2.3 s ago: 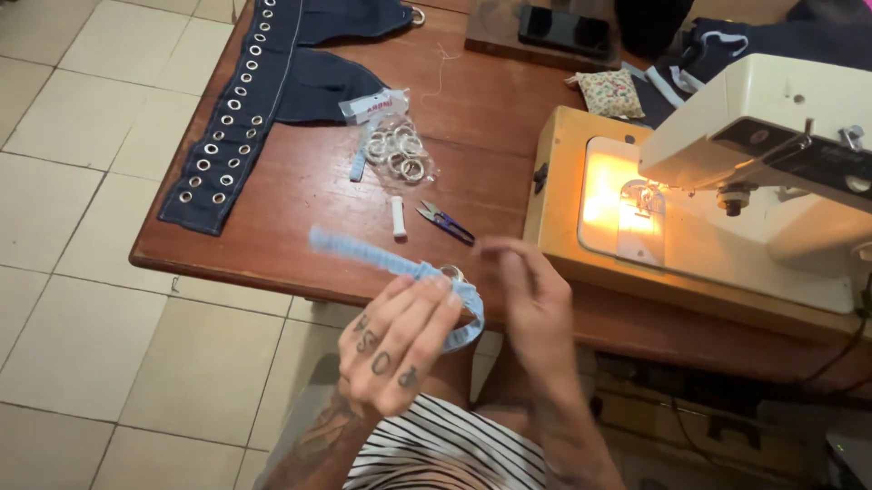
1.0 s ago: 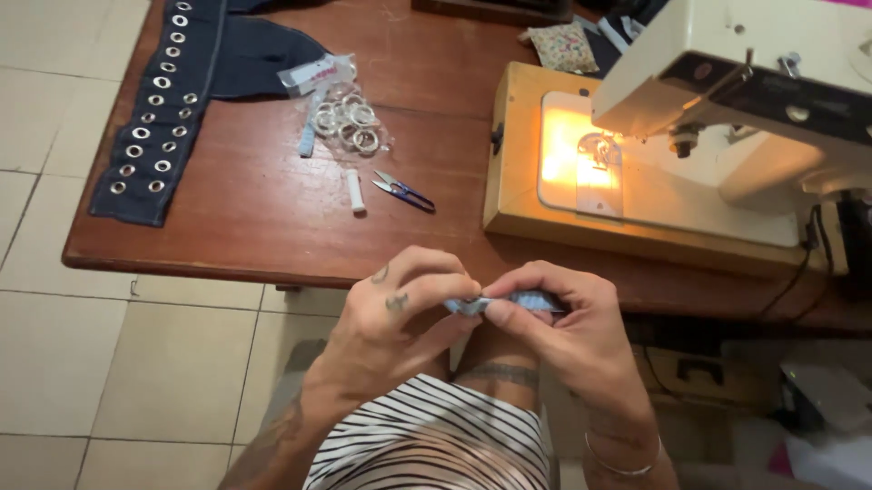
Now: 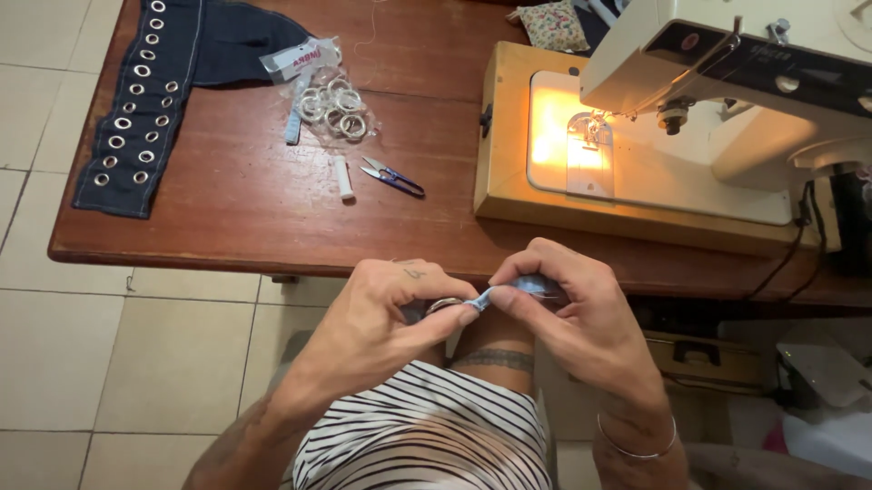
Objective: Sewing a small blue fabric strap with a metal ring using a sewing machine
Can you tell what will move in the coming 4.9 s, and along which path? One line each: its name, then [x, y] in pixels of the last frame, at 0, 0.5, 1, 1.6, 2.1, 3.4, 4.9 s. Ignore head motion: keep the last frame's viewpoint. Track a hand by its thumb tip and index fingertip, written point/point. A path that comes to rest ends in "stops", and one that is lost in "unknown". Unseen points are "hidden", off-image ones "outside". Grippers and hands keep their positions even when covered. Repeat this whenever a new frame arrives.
small light blue fabric strap with metal ring: [480, 299] [523, 295] [618, 218] [571, 161] [578, 161] [588, 153] [593, 139]
left hand: [477, 312]/[483, 305] [496, 296]/[515, 271] [602, 209]/[614, 201] [578, 128]/[563, 106] [502, 116]/[490, 117] [564, 180]/[567, 175] [559, 155]/[566, 157]
right hand: [491, 292]/[498, 294] [527, 300]/[532, 284] [616, 226]/[622, 212] [612, 161]/[611, 159] [605, 173]/[600, 166] [612, 165]/[614, 165] [599, 151]/[618, 152]

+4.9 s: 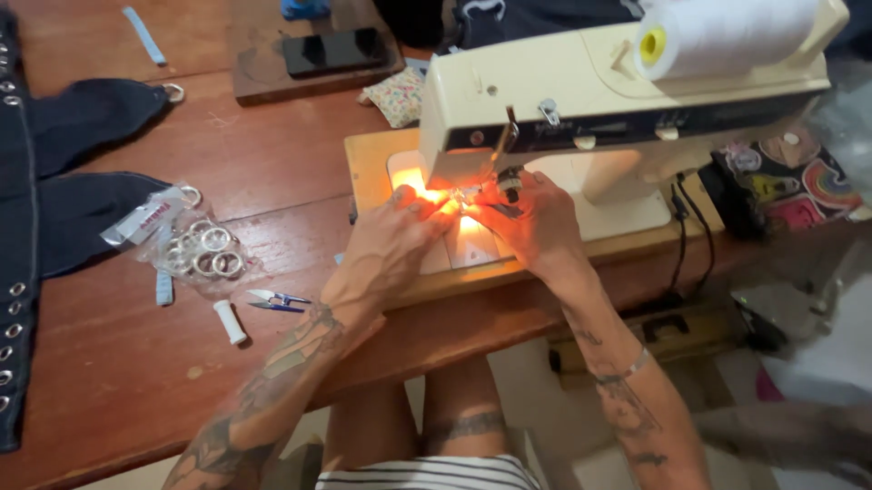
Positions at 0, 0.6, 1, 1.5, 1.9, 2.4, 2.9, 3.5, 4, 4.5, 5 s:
left hand: [435, 230]/[444, 227] [432, 230]/[444, 229] [430, 224]/[445, 222] [430, 226]/[444, 221] [432, 217]/[444, 220] [432, 227]/[432, 233] [422, 234]/[447, 216] [421, 224]/[446, 205] [423, 214]/[437, 204] [434, 209]/[432, 218] [444, 209]/[428, 202]
right hand: [471, 214]/[489, 208] [534, 198]/[534, 184] [516, 164]/[521, 157] [494, 200]/[506, 200] [480, 216]/[486, 214] [480, 215]/[483, 206] [478, 208]/[480, 205] [482, 203]/[487, 203] [485, 205]/[486, 203] [490, 200]/[495, 194] [509, 152]/[509, 142]

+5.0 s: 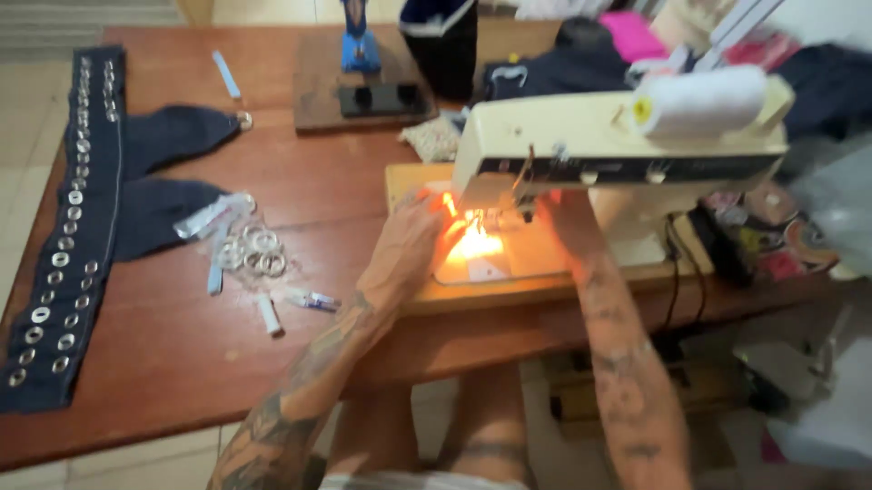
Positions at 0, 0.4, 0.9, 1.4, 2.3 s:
left hand: [469, 229]/[456, 222] [469, 227]/[454, 225] [466, 227]/[450, 222] [465, 220]/[444, 226] [466, 224]/[444, 237]
right hand: [528, 188]/[527, 181] [519, 187]/[507, 178] [506, 202]/[526, 166] [835, 173]/[814, 175] [787, 90]/[746, 90]

